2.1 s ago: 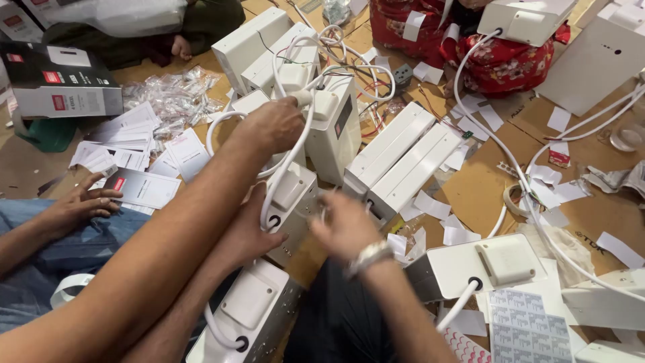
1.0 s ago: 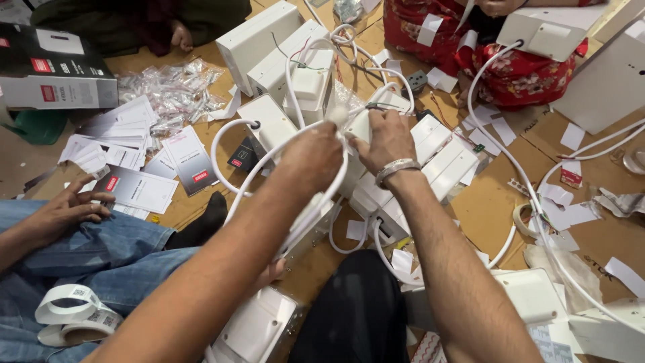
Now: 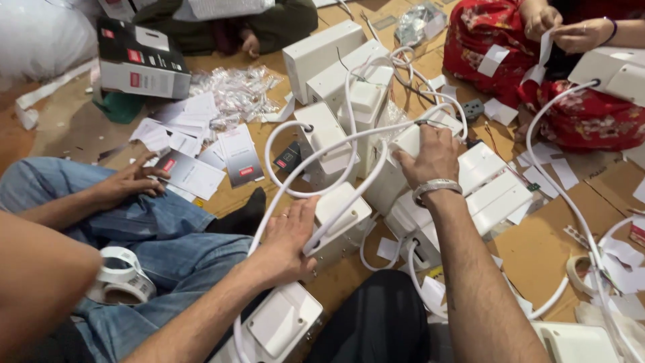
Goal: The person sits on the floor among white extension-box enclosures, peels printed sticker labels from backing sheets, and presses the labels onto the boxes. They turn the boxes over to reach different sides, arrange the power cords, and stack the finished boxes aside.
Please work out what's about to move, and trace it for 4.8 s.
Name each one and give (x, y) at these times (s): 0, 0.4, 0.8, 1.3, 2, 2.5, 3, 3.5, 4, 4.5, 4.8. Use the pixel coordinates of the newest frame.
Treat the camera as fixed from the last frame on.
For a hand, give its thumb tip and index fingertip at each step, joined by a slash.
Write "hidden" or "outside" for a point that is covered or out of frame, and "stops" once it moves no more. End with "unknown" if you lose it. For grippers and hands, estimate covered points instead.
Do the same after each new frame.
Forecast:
right hand: (396, 155)/(421, 134) (396, 154)/(422, 131) (393, 157)/(420, 133) (396, 157)/(423, 132) (390, 152)/(419, 123) (391, 149)/(420, 121) (539, 97)/(540, 101) (426, 211)/(435, 189) (564, 165)/(577, 151) (479, 295)/(492, 258) (478, 302)/(488, 265)

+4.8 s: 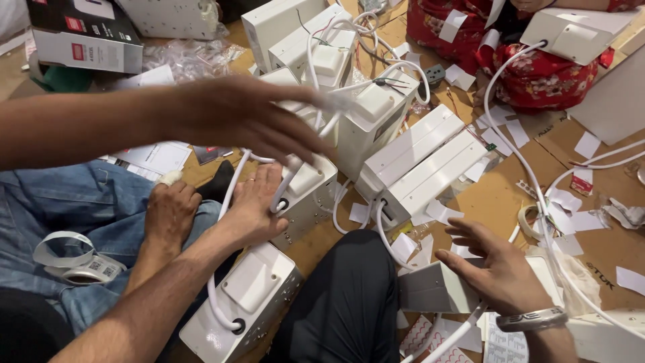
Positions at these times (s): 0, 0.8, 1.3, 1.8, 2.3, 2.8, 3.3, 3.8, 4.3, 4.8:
sheet of grey printed labels: (506, 341) (506, 341) (506, 341) (506, 341) (506, 341) (506, 341) (506, 341) (506, 341) (518, 347) (513, 346)
sheet of round pink stickers: (431, 343) (431, 343) (431, 343) (431, 343) (431, 343) (431, 343) (431, 343) (431, 343) (431, 343) outside
left hand: (284, 222)/(280, 160) (288, 213)/(287, 158) (356, 346)/(363, 310) (245, 344)/(248, 325) (219, 314)/(239, 307) (172, 215)/(174, 211) outside/(280, 350) outside outside outside/(480, 362)
right hand: (443, 255)/(452, 222) (433, 245)/(448, 227) (431, 253)/(444, 234) (407, 274)/(438, 237) (426, 274)/(439, 234) (436, 272)/(451, 233) (430, 241)/(442, 208) outside outside outside

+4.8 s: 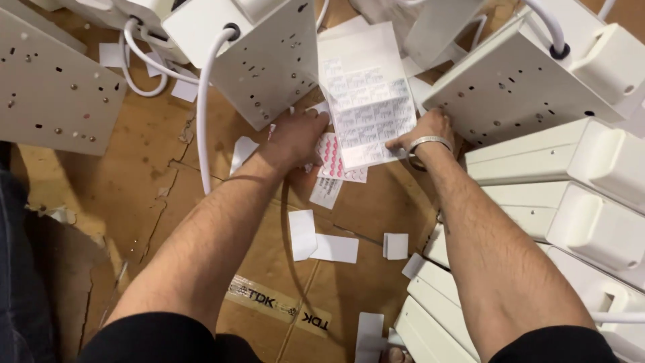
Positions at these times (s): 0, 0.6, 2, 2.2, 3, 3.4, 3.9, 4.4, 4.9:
sheet of grey printed labels: (367, 99) (374, 98) (387, 119) (382, 128) (375, 131) (383, 143) (403, 151) (416, 154) (398, 132)
sheet of round pink stickers: (335, 159) (332, 173) (390, 177) (388, 184) (389, 192) (395, 216) (412, 246) (428, 244) (423, 212)
small orange-brown sticker sheet: (295, 183) (295, 183) (299, 224) (295, 226) hidden hidden hidden hidden hidden
left hand: (318, 163)/(322, 128) (321, 185)/(318, 150) (304, 207)/(310, 200) (291, 231)/(299, 213) (319, 150)/(321, 132) (334, 118)/(369, 139) (387, 167)/(388, 161) (402, 174)/(408, 164) (387, 154)/(392, 140)
right hand: (387, 149)/(432, 122) (409, 136)/(419, 122) (403, 140)/(403, 133) (399, 148)/(400, 140) (400, 149)/(394, 134) (408, 173)/(401, 148) (427, 198)/(421, 171) (440, 193)/(436, 169) (466, 186)/(456, 168)

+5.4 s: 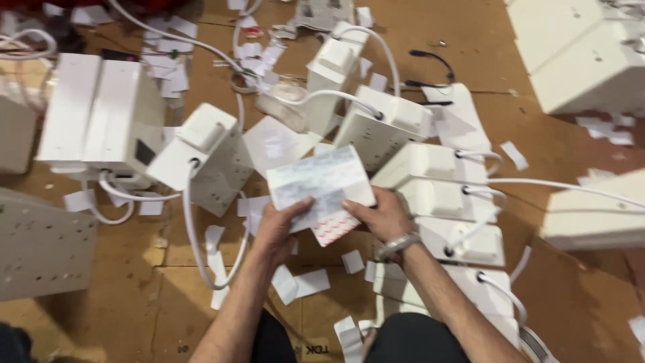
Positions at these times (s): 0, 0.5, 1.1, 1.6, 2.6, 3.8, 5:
white metal enclosure box with power cord: (205, 158) (205, 158) (205, 158) (205, 158) (205, 158) (205, 158) (227, 181)
sheet of grey printed labels: (319, 186) (321, 182) (287, 201) (274, 205) (302, 168) stops
sheet of round pink stickers: (336, 226) (336, 219) (308, 234) (296, 243) (322, 206) (263, 183) (263, 183)
left hand: (308, 201)/(308, 192) (296, 192)/(303, 187) (281, 220)/(279, 212) (278, 227)/(271, 211) (292, 179)/(291, 173) (301, 199)/(296, 192) (183, 161)/(165, 167)
right hand: (346, 204)/(347, 198) (348, 198)/(350, 193) (342, 207)/(345, 192) (530, 228)/(533, 216) (381, 209)/(387, 193) (322, 181)/(330, 167) (319, 170)/(309, 172)

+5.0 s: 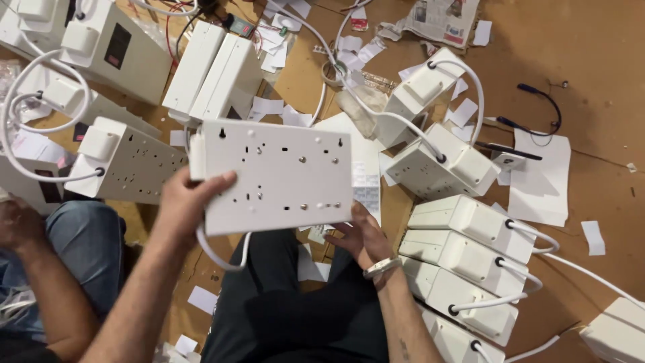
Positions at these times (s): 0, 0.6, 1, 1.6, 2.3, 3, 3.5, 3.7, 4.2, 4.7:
white metal enclosure box with power cord: (274, 175) (283, 205) (266, 149) (254, 150) (258, 148) (245, 146) (256, 171) (261, 156) (254, 175) (261, 167)
left hand: (234, 181)/(221, 172) (265, 221)/(224, 206) (230, 193)/(180, 160) (234, 164)/(208, 140) (236, 146)/(208, 132) (222, 146)/(209, 138) (225, 175)/(209, 136) (218, 183)/(210, 139) (194, 143)/(204, 141) (196, 128)/(218, 138)
right hand: (355, 209)/(347, 200) (319, 221)/(313, 216) (302, 206)/(292, 199) (305, 197)/(318, 183) (318, 186)/(315, 178) (311, 176)/(319, 171) (317, 128)/(309, 148) (333, 121)/(314, 133) (323, 117)/(303, 128) (334, 103)/(300, 140)

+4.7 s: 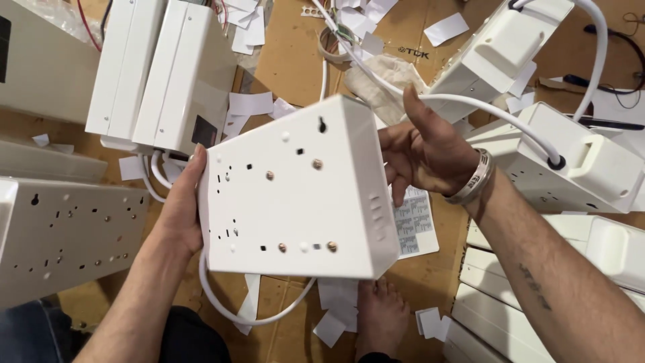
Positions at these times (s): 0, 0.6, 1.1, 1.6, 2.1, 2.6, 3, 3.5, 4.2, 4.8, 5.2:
white metal enclosure box with power cord: (294, 192) (285, 196) (273, 194) (273, 186) (267, 185) (281, 180) (295, 179) (291, 210) stops
sheet of grey printed labels: (415, 222) (415, 222) (415, 222) (415, 222) (415, 222) (410, 203) (406, 239) stops
sheet of round pink stickers: (346, 199) (346, 199) (346, 199) (346, 199) (346, 199) (356, 191) (348, 184) (369, 213) (313, 180) (311, 198) (312, 163)
left hand: (199, 149)/(231, 157) (221, 173)/(207, 167) (243, 188)/(195, 158) (268, 182)/(197, 136) (277, 183)/(203, 131) (295, 177)/(239, 118) (318, 174)/(263, 116) (320, 162)/(306, 124) (288, 149)/(294, 130) (305, 157)/(315, 144) (282, 140)/(293, 137)
right hand: (416, 94)/(354, 153) (344, 131)/(325, 145) (323, 145)/(325, 168) (361, 211)/(359, 184) (362, 204)/(352, 172) (371, 201)/(371, 192) (355, 201)/(357, 196) (388, 154)/(390, 152) (349, 141)/(359, 105) (319, 149)/(313, 131) (346, 130)/(349, 118)

